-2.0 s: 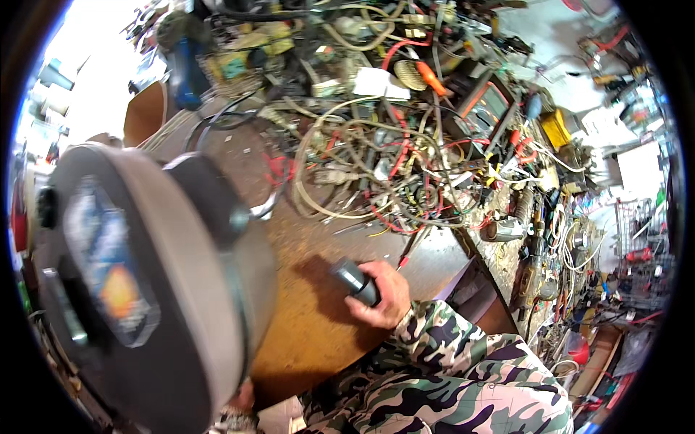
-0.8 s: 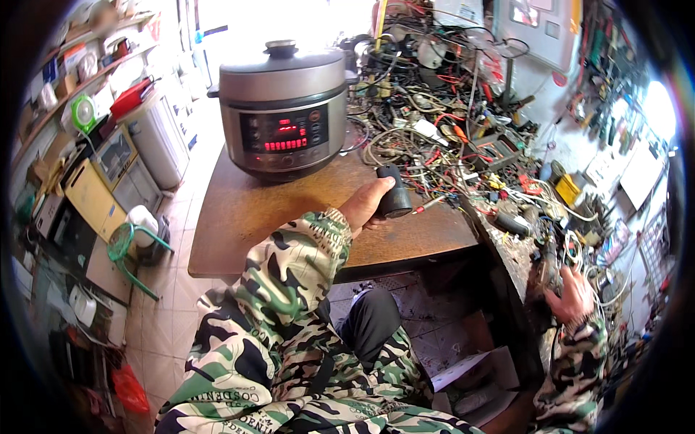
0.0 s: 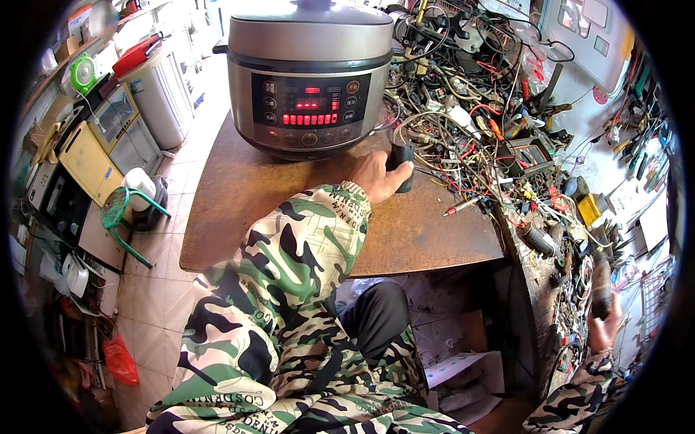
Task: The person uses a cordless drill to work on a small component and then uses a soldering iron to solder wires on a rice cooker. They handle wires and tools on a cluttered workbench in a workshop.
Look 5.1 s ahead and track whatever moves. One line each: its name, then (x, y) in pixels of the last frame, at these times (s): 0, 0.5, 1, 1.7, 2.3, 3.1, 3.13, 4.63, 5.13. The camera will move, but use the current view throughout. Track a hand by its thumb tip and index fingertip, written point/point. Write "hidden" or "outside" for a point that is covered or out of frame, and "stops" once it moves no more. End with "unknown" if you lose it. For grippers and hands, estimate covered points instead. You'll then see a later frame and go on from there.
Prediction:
black drill battery pack: (402, 168) (388, 164) (399, 178) (417, 203) (427, 215) (422, 219) (422, 219) (466, 251) (465, 252)
yellow and black cordless drill: (601, 291) (587, 172) (498, 145) (489, 146) (483, 156) (472, 172) (472, 169) (507, 215) (506, 214)
left hand: (408, 168)/(388, 170) (398, 174)/(379, 163) (407, 196)/(396, 175) (428, 220)/(417, 196) (434, 236)/(426, 211) (399, 185)/(407, 179) (398, 182)/(407, 176) (379, 121)/(385, 113) (378, 118)/(385, 109)
right hand: (595, 313)/(605, 291) (576, 165)/(559, 140) (490, 149)/(466, 130) (464, 154)/(448, 135) (451, 168)/(453, 152) (443, 182)/(436, 193) (443, 183)/(436, 191) (481, 237)/(469, 210) (480, 237)/(469, 210)

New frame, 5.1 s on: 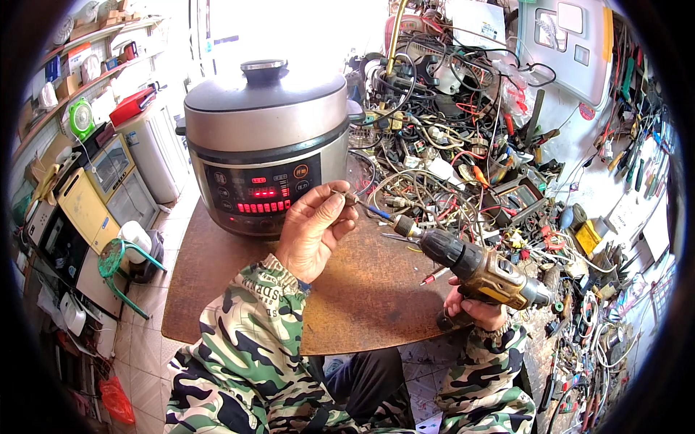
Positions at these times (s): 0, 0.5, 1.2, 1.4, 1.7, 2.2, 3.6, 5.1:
long thin screw: (339, 193) (339, 194) (350, 200) stops
left hand: (335, 198)/(344, 186) (336, 197)/(345, 187) (332, 196)/(352, 193) stops
right hand: (462, 305)/(450, 276) (462, 305)/(449, 276) (470, 295)/(459, 275) (471, 291)/(462, 276) (462, 301)/(447, 267) (459, 302)/(454, 289) stops

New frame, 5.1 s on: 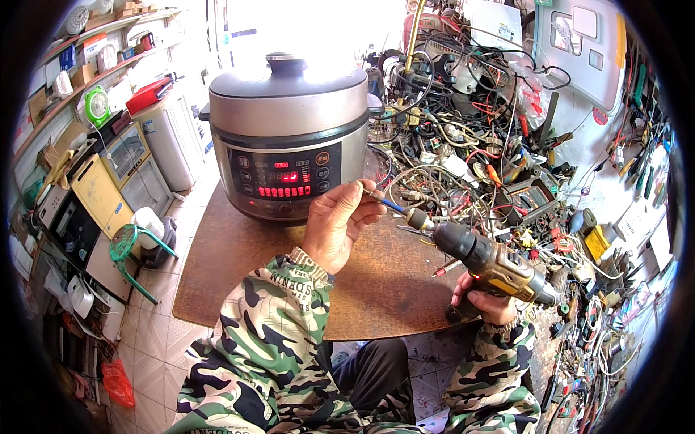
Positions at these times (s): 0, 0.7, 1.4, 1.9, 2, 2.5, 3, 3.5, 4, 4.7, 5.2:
long thin screw: (368, 192) (368, 191) (365, 190) (365, 190) (364, 190) (363, 189) (361, 187) (358, 186) (357, 185) (351, 188) (388, 224)
small metal component: (377, 195) (377, 194) (376, 193) (377, 193) (376, 193) (374, 192) (371, 188) (366, 186) (366, 185) hidden hidden
left hand: (352, 186)/(370, 186) (352, 185)/(369, 184) (351, 185)/(369, 184) (351, 184)/(369, 183) (350, 183)/(368, 183) (349, 182)/(366, 182) (344, 179)/(363, 180) (340, 177)/(359, 178) (340, 177)/(358, 176) (339, 175)/(348, 168) (380, 200)/(385, 199)
right hand: (470, 297)/(466, 283) (469, 297)/(466, 283) (469, 296)/(466, 282) (470, 296)/(466, 283) (470, 297)/(466, 283) (470, 297)/(466, 283) (470, 296)/(467, 284) (471, 296)/(467, 283) (470, 296)/(467, 283) (470, 295)/(463, 271) (464, 271)/(473, 249)

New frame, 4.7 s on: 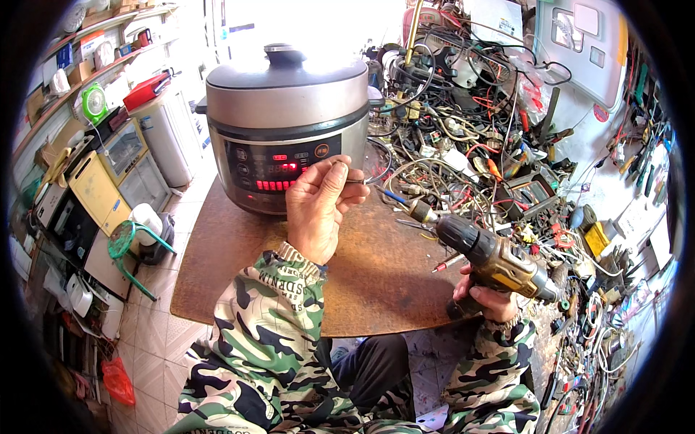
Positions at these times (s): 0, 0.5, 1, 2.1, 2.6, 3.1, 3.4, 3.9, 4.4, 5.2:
black drill battery pack: (455, 309) (454, 312) hidden (461, 244) stops
yellow and black cordless drill: (502, 265) (502, 254) (449, 184) (397, 201) stops
long thin screw: (353, 181) (391, 218) (388, 214) (394, 225) (402, 218) (405, 218) (400, 234) (390, 261) (379, 288) hidden
left hand: (341, 168)/(350, 161) (382, 194)/(388, 193) (380, 201)/(389, 199) (386, 215)/(394, 210) (384, 217)/(387, 209) (389, 222)/(394, 210) (386, 224)/(388, 206) (388, 228)/(392, 208) (398, 248)/(388, 230) (382, 270)/(383, 268)
right hand: (474, 292)/(467, 266) (467, 267)/(476, 245) (439, 210)/(454, 202) (404, 225)/(397, 226) (411, 221)/(411, 221) (405, 229)/(409, 227) (394, 236)/(397, 231) (395, 236)/(397, 230) (409, 217)/(405, 221) (478, 237)/(476, 232)

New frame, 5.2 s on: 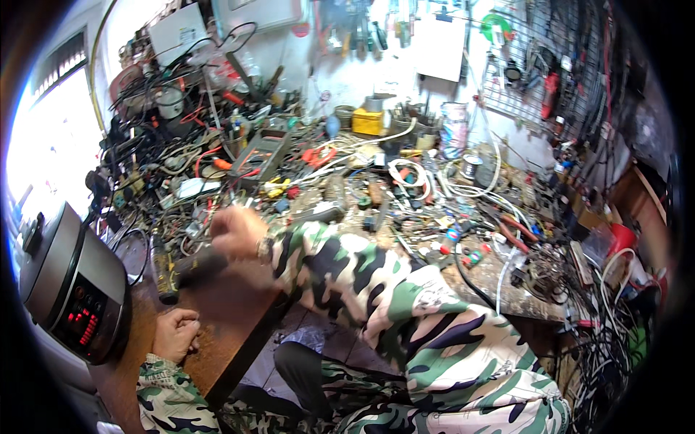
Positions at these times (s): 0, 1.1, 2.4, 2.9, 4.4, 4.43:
left hand: (199, 323)/(200, 320) (175, 329)/(176, 327) (182, 327)/(182, 322) stops
right hand: (224, 239)/(223, 236) (464, 190)/(460, 189) (530, 191)/(528, 188) (562, 246)/(562, 242) (544, 253)/(545, 249) (542, 254)/(543, 248)

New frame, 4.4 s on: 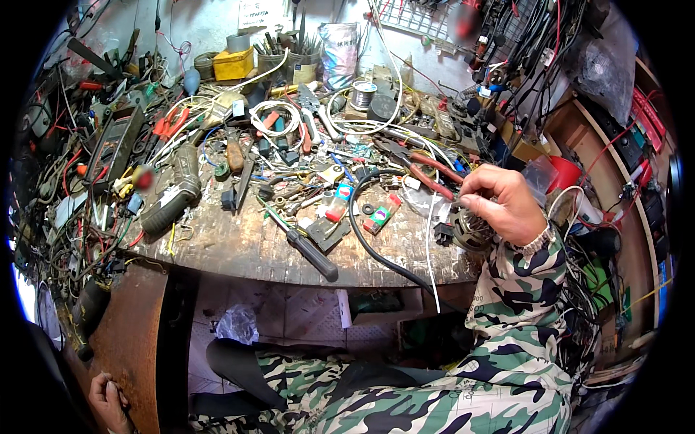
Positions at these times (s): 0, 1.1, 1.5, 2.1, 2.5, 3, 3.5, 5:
left hand: (107, 378)/(106, 371) (109, 382)/(106, 371) (108, 381)/(105, 372) (116, 388)/(117, 383) (125, 378)/(125, 371) (130, 368)/(124, 358) (119, 379)/(112, 367) (125, 432)/(121, 431)
right hand: (471, 202)/(471, 194) (490, 211)/(488, 207) (489, 204)/(487, 201) (484, 185)/(481, 174) (178, 381)/(155, 364) (130, 377)/(124, 362) (165, 232)/(169, 231) (60, 316)/(59, 311)

